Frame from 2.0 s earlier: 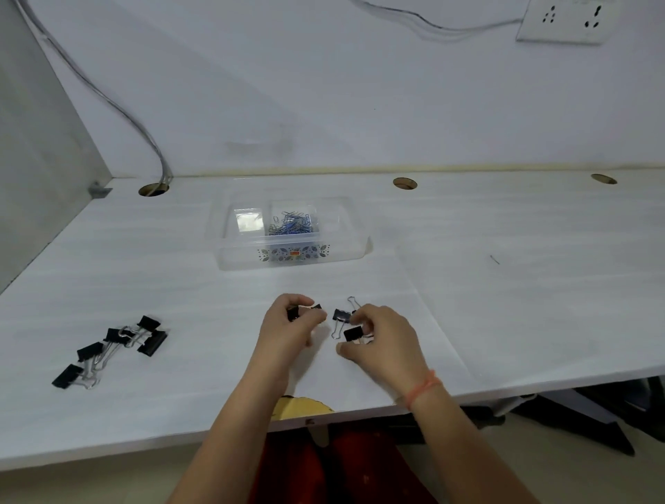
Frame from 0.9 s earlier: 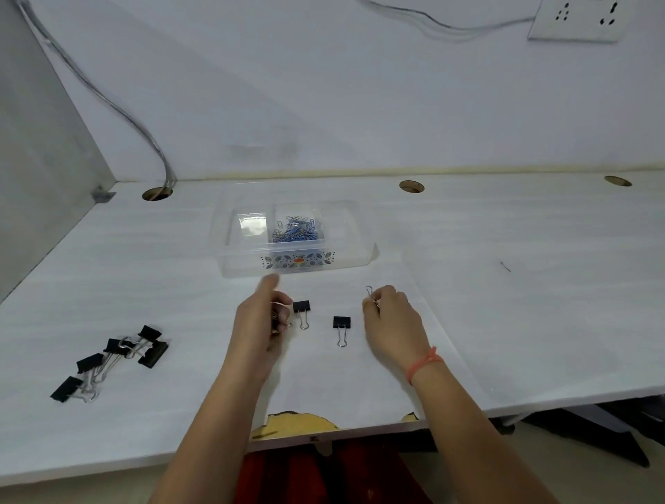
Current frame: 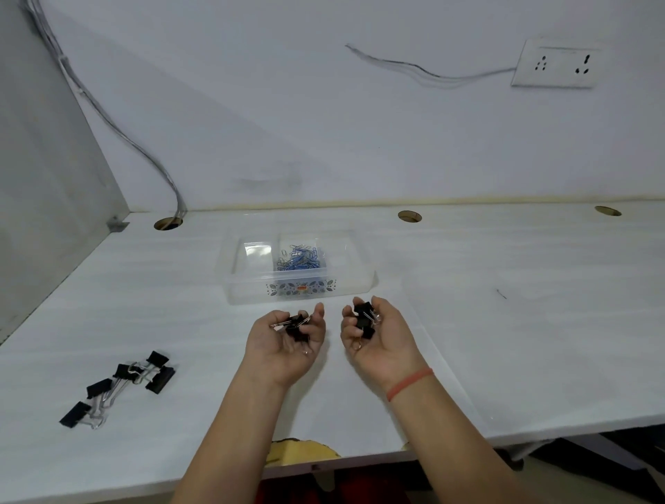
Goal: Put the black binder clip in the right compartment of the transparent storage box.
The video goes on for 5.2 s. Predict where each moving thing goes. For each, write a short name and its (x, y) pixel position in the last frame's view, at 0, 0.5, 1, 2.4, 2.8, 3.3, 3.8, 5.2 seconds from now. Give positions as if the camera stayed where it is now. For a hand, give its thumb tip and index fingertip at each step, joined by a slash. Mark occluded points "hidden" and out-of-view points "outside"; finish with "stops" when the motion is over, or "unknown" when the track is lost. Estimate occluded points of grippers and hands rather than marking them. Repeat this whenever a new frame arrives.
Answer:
bunch of black binder clips: (296, 327) (314, 230) (337, 253) hidden hidden hidden hidden hidden
bunch of black binder clips: (366, 319) (360, 213) (345, 249) hidden hidden hidden hidden hidden
bunch of black binder clips: (91, 401) (91, 401) hidden (217, 359) (248, 365) (260, 358) (261, 354) (258, 339)
bunch of black binder clips: (151, 371) (151, 371) (151, 371) (239, 357) (312, 359) (330, 344) (306, 344) (334, 317)
left hand: (301, 315)/(306, 313) (309, 208)/(320, 212) (324, 211)/(338, 215) (198, 387)/(211, 344) (233, 388)/(243, 359) (253, 378)/(241, 375) (259, 361)/(261, 334) (253, 321)/(259, 321)
right hand: (364, 297)/(353, 302) (357, 198)/(355, 198) (361, 219)/(356, 210) (247, 361)/(224, 337) (308, 355)/(314, 327) (322, 334)/(318, 333) (304, 356)/(295, 337) (336, 292)/(320, 300)

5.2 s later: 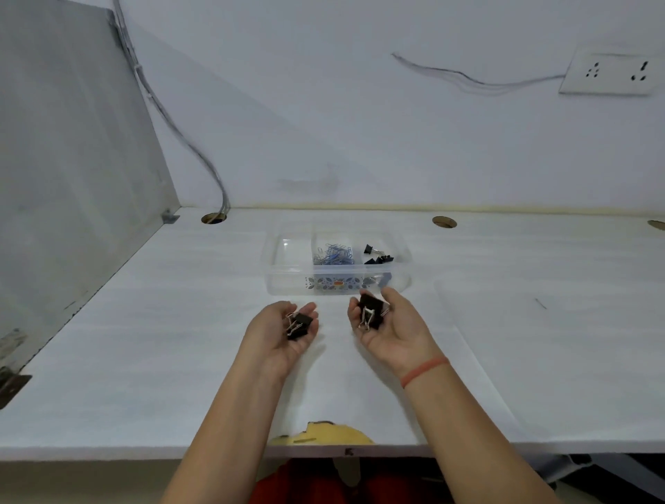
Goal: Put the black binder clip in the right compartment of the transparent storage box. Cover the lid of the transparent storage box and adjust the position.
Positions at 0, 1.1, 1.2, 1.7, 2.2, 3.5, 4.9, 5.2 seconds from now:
transparent storage box: (337, 261) (337, 261) (337, 261) (337, 261) (337, 261) (337, 261) (360, 351) (356, 349)
transparent plastic lid: (551, 352) (551, 352) (551, 352) (549, 336) (408, 331) (339, 261) (360, 324) (357, 324)
left hand: (297, 308)/(303, 307) (407, 243)/(419, 247) (433, 273)/(444, 280) (423, 328)/(433, 332) (329, 309)/(322, 302) (255, 270)/(258, 258) (264, 263)/(263, 290) (271, 261)/(276, 282)
right hand: (376, 287)/(360, 293) (465, 266)/(453, 261) (484, 318)/(492, 307) (553, 362)/(538, 362) (526, 272)/(517, 273) (409, 266)/(416, 279) (445, 266)/(440, 287) (433, 269)/(427, 290)

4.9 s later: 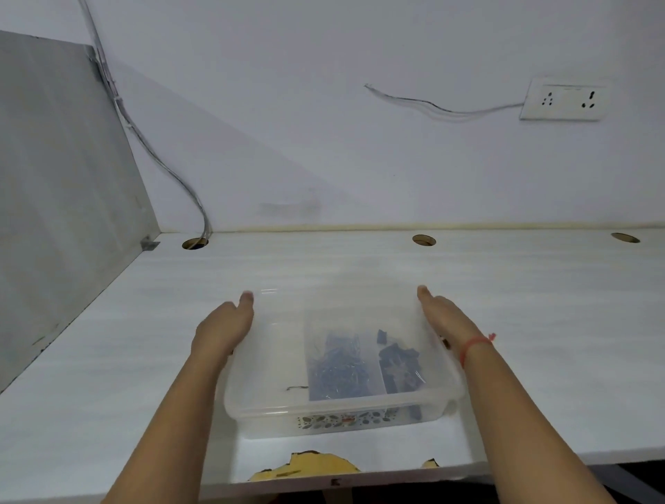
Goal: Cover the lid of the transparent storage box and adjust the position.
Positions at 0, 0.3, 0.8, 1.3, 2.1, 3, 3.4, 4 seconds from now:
transparent storage box: (343, 376) (340, 374) (342, 364) (339, 341) (327, 258) (325, 244) stops
transparent plastic lid: (342, 348) (339, 348) (341, 338) (338, 320) (326, 242) (324, 230) stops
left hand: (242, 291)/(243, 318) (251, 288)/(256, 310) (235, 321)/(231, 309) (289, 393)/(259, 337) (294, 287)/(271, 258) (296, 270)/(278, 249) stops
right hand: (422, 286)/(420, 306) (412, 289)/(407, 310) (432, 344)/(433, 319) (391, 382)/(416, 330) (358, 284)/(374, 262) (355, 266)/(382, 241) stops

